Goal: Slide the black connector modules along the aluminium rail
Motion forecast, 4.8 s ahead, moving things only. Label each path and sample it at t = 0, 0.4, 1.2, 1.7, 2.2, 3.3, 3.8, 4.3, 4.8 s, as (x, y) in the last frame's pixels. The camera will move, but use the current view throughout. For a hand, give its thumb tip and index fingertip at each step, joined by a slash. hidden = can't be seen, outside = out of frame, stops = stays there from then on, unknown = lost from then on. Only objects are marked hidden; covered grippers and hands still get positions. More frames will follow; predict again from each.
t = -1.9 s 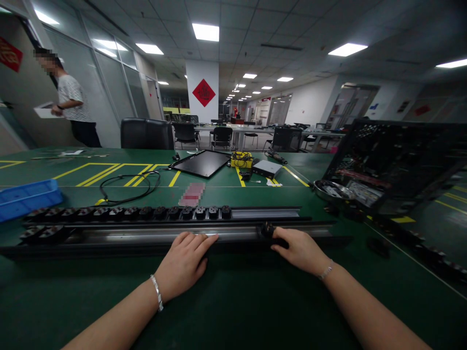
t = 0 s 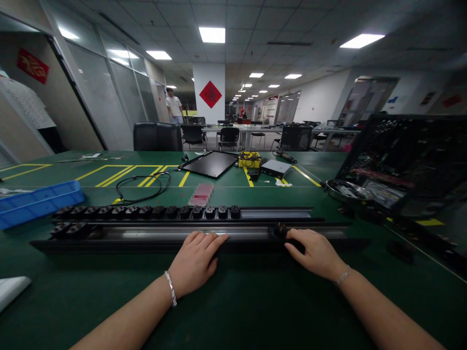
black connector module: (280, 229) (282, 230) (282, 231) (286, 230) (287, 230) (288, 229) (289, 230) stops
right hand: (288, 244)/(287, 243) (288, 242)/(289, 244) (289, 240)/(290, 245) (292, 237)/(294, 245) (293, 236)/(297, 245) (295, 232)/(301, 246) (295, 234)/(297, 243) (297, 235)/(294, 239) (298, 235)/(298, 241)

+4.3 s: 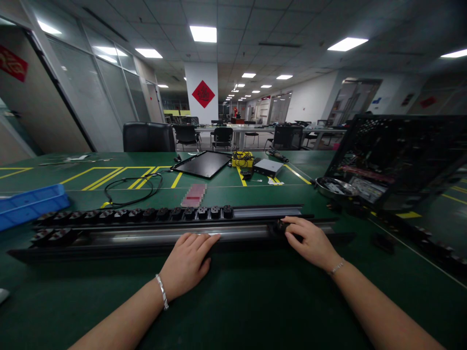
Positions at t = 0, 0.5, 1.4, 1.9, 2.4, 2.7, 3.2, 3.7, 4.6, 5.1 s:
black connector module: (280, 227) (283, 227) (287, 226) (286, 226) (286, 227) (286, 227) (286, 227) (286, 227) (289, 227) (290, 226)
right hand: (287, 232)/(285, 236) (288, 232)/(288, 238) (291, 230)/(285, 219) (291, 229)/(282, 220) (292, 229)/(283, 220) (292, 229)/(280, 217) (289, 229)/(280, 220) (281, 227)/(280, 221) (283, 226)/(284, 220) (284, 227)/(285, 218)

